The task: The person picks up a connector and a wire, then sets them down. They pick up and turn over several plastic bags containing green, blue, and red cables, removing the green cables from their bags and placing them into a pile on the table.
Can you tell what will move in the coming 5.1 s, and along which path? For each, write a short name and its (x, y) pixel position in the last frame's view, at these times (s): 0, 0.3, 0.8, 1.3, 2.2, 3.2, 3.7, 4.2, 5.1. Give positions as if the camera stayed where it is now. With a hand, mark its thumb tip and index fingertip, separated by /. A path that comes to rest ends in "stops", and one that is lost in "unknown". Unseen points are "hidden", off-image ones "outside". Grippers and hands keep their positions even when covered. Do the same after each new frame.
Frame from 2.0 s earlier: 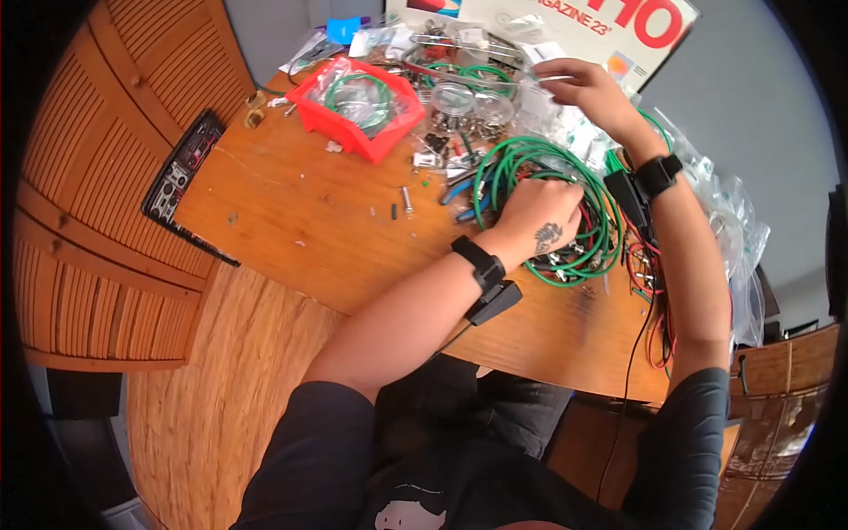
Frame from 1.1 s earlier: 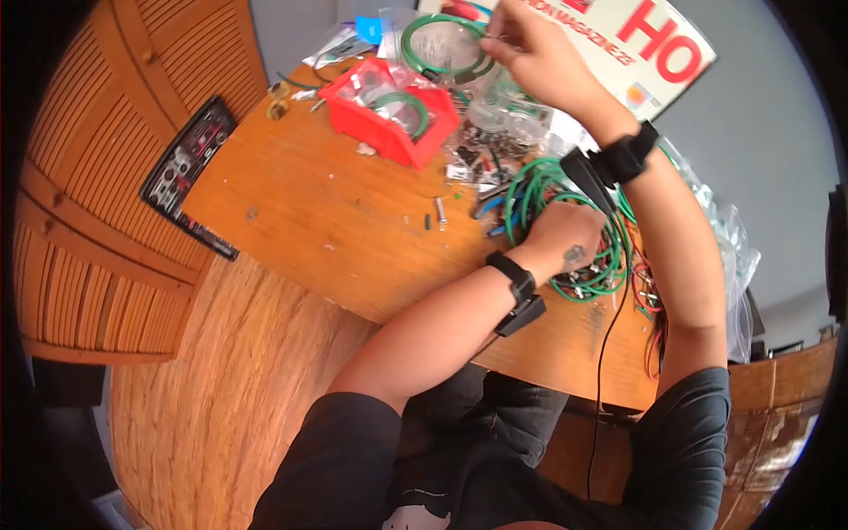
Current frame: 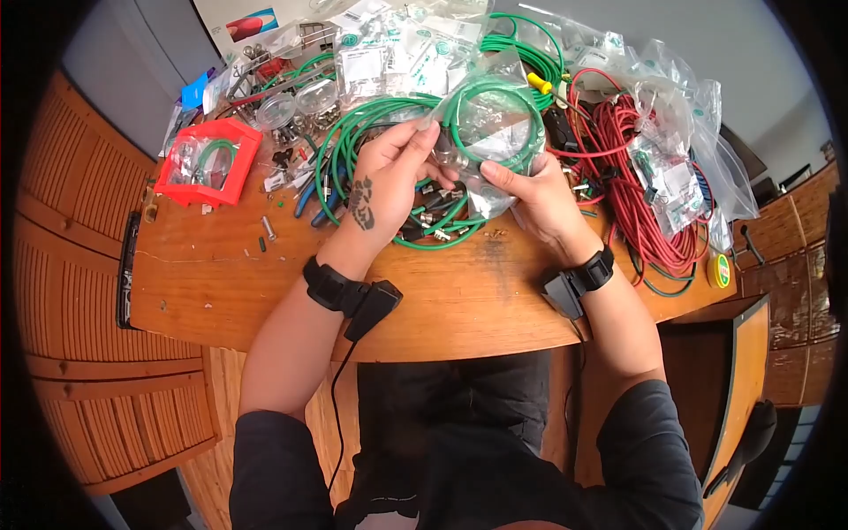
clear plastic bag: (488, 135) (486, 131) (490, 138) (492, 138) (488, 135) (480, 145) (536, 123) (591, 106) (468, 156)
short green cable: (494, 125) (492, 124) (494, 132) (497, 132) (485, 128) (467, 134) (507, 126) (599, 117) (479, 153)
left hand: (433, 125)/(452, 134) (436, 131)/(451, 134) (435, 142)/(447, 135) (435, 139)/(428, 131) (455, 164)/(456, 153) (464, 185)/(472, 166) (441, 189)/(444, 177) (370, 145)/(369, 145) (436, 130)/(452, 134)
right hand: (487, 166)/(480, 139) (488, 167)/(482, 137) (476, 184)/(475, 143) (480, 178)/(480, 147) (480, 178)/(484, 152) (506, 156)/(498, 145) (577, 116)/(560, 116) (627, 117)/(614, 103) (526, 143)/(537, 122)

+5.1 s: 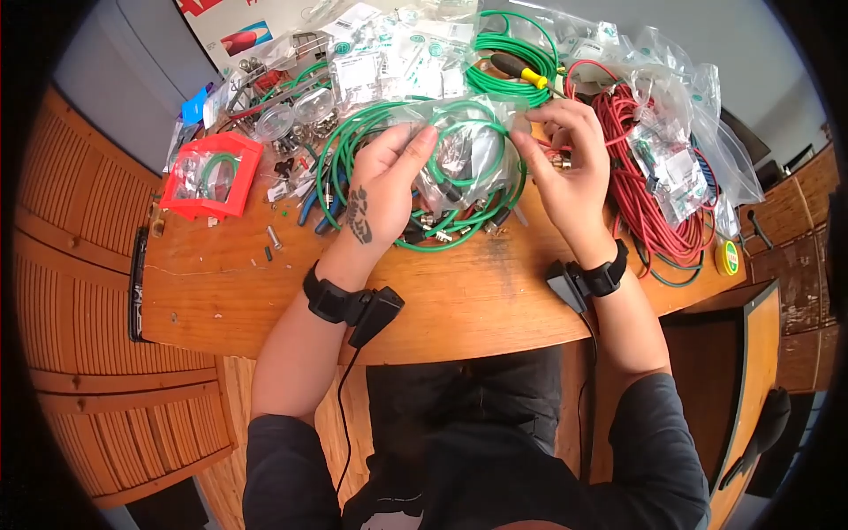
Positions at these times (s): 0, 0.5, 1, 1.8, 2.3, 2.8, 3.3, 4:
clear plastic bag: (460, 156) (466, 159) (419, 146) (479, 169) (464, 180) (455, 201) (456, 196) (452, 186)
short green cable: (470, 152) (477, 157) (460, 139) (483, 146) (471, 167) (469, 193) (468, 194) (539, 147)
left hand: (429, 133)/(445, 135) (436, 140)/(452, 145) (364, 111)/(386, 118) (451, 148)/(464, 129) (442, 138)/(459, 127) (436, 140)/(451, 133) (438, 144)/(455, 143) (415, 131)/(413, 128)
right hand: (520, 140)/(530, 117) (515, 145)/(513, 124) (546, 123)/(558, 117) (524, 131)/(519, 110) (506, 158)/(509, 122) (491, 159)/(490, 139) (490, 164)/(497, 149) (591, 100)/(592, 99)

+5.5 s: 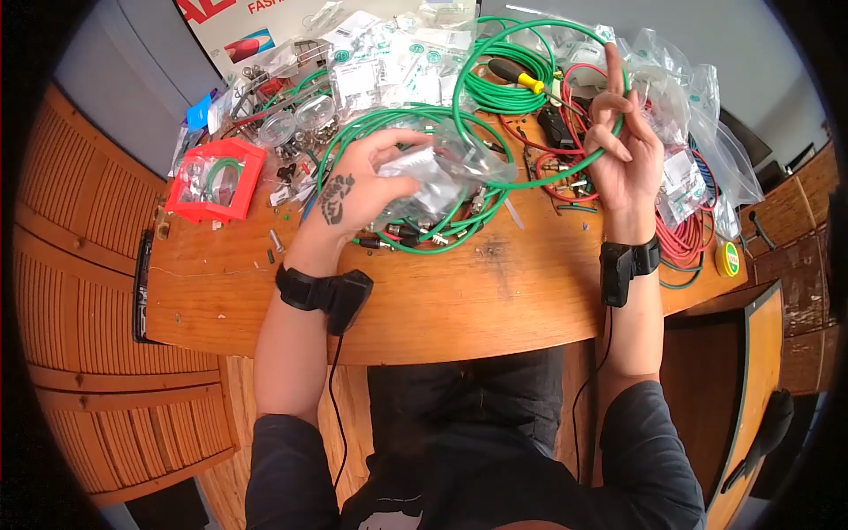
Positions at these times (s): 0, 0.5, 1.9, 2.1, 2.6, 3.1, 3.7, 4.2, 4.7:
clear plastic bag: (437, 172) (461, 155) (419, 149) (416, 120) (412, 73) (412, 73) (412, 73) (412, 73) hidden
short green cable: (541, 103) (482, 82) hidden hidden hidden hidden hidden hidden hidden
clear plastic bag: (212, 179) (212, 179) (212, 179) (212, 179) (212, 179) (213, 178) (213, 178) (268, 40) (472, 147)
short green cable: (221, 180) (221, 180) (221, 180) (221, 180) (221, 180) (220, 180) (219, 179) (282, 40) (488, 157)
left hand: (417, 187)/(429, 139) (418, 184)/(440, 148) (356, 137)/(364, 87) (335, 134)/(340, 105) (324, 131)/(334, 120) (220, 138)/(219, 131) (180, 154)/(185, 146) outside (393, 76)/(417, 74)
right hand: (644, 95)/(611, 53) (594, 54)/outside (424, 122)/(415, 71) (438, 123)/(418, 94) (443, 57)/(433, 37) (524, 131)/(511, 126) (522, 138)/(512, 136) (536, 132)/(502, 115) (511, 159)/(485, 124)

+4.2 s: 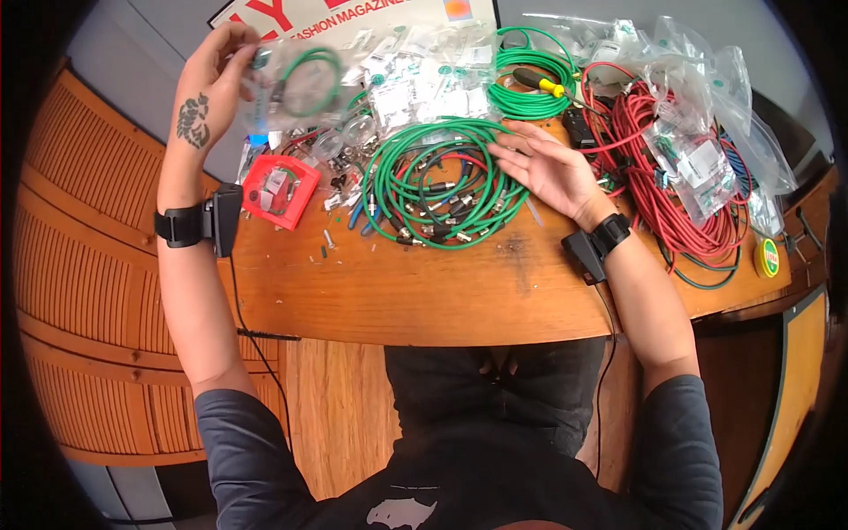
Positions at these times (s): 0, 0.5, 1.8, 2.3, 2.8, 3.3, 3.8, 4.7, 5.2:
clear plastic bag: (299, 83) (483, 154) (473, 128) (475, 170) (482, 187) (480, 183) (490, 184) (500, 160) (501, 128)
short green cable: (309, 83) (499, 161) (478, 142) (469, 182) (477, 195) (479, 192) (489, 193) (477, 166) (449, 122)
left hand: (251, 53)/(255, 46) (402, 101)/(429, 95) (451, 158)/(445, 155) (458, 169)/(436, 150) (441, 165)/(442, 153) (450, 168)/(453, 156) (459, 176)/(453, 161) (442, 161)/(424, 155) (393, 139)/(388, 154)
right hand: (535, 135)/(507, 122) (515, 161)/(495, 132) (500, 154)/(485, 144) (485, 167)/(474, 135) (493, 157)/(471, 153) (502, 145)/(475, 150) (509, 140)/(481, 145) (519, 124)/(493, 125) (529, 119)/(504, 121)

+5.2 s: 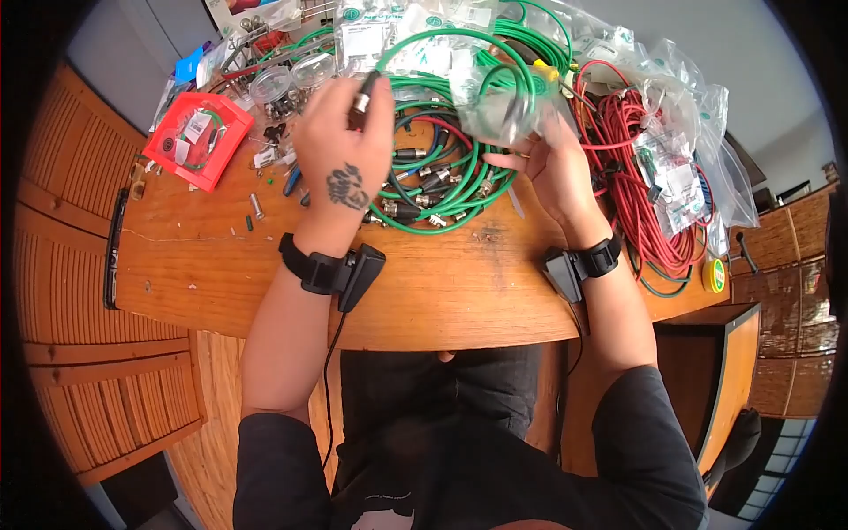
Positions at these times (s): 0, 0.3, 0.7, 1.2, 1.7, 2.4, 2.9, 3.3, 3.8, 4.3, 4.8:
clear plastic bag: (504, 101) (478, 176) (470, 175) (442, 151) (483, 115) (436, 42) (436, 42) (436, 42) (436, 42) (436, 42) hidden
short green cable: (470, 79) (458, 160) (453, 162) (374, 60) (366, 56) (424, 109) (470, 125) hidden hidden hidden hidden
clear plastic bag with barcode labels: (195, 136) (195, 136) (195, 136) (195, 136) (195, 136) (195, 136) (195, 136) (195, 136) (197, 135) outside (459, 109)
short green cable: (199, 139) (199, 139) (199, 139) (199, 139) (199, 139) (199, 139) (199, 139) (199, 139) (199, 138) outside (480, 132)
left hand: (385, 84)/(369, 102) (422, 124)/(414, 108) (434, 134)/(422, 116) (319, 75)/(333, 80) (361, 77)/(358, 61) (443, 117)/(443, 104) (403, 110)/(390, 124) (288, 78)/(288, 81) (182, 120)/(178, 116) outside (418, 38)/(429, 30)
right hand: (548, 102)/(512, 95) (531, 113)/(493, 96) (489, 152)/(484, 101) (483, 177)/(471, 119) (514, 122)/(499, 94) (462, 62)/(447, 62) (503, 92)/(489, 75) (532, 106)/(521, 96) (535, 126)/(515, 120) (532, 123)/(512, 118) (505, 132)/(475, 114)

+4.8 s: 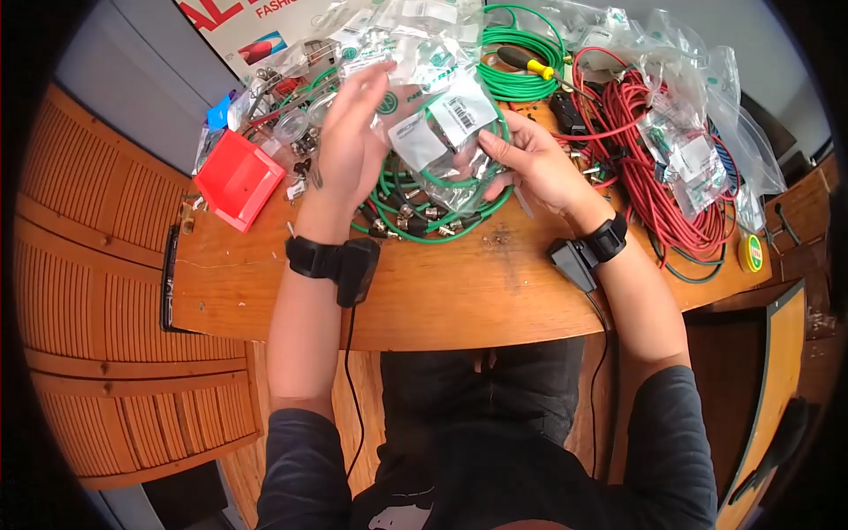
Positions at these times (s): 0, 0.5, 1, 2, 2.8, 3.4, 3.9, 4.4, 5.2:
clear plastic bag with barcode labels: (440, 126) (451, 117) (462, 131) (472, 122) (487, 128) (496, 146) (485, 156) (469, 201) (474, 179)
short green cable: (462, 143) (470, 131) (472, 144) (485, 142) (482, 154) (477, 159) (469, 165) (415, 158) (471, 175)
left hand: (382, 75)/(396, 64) (409, 126)/(410, 120) (435, 144)/(435, 133) (439, 155)/(430, 128) (447, 154)/(432, 140) (435, 171)/(441, 155) (443, 161)/(433, 166) (330, 111)/(350, 127) (446, 145)/(433, 103)
right hand: (482, 139)/(457, 128) (488, 124)/(466, 115) (471, 137)/(457, 128) (470, 142)/(464, 131) (483, 133)/(463, 127) (523, 95)/(500, 103) (500, 110)/(489, 117) (464, 159)/(456, 155) (470, 136)/(458, 101)

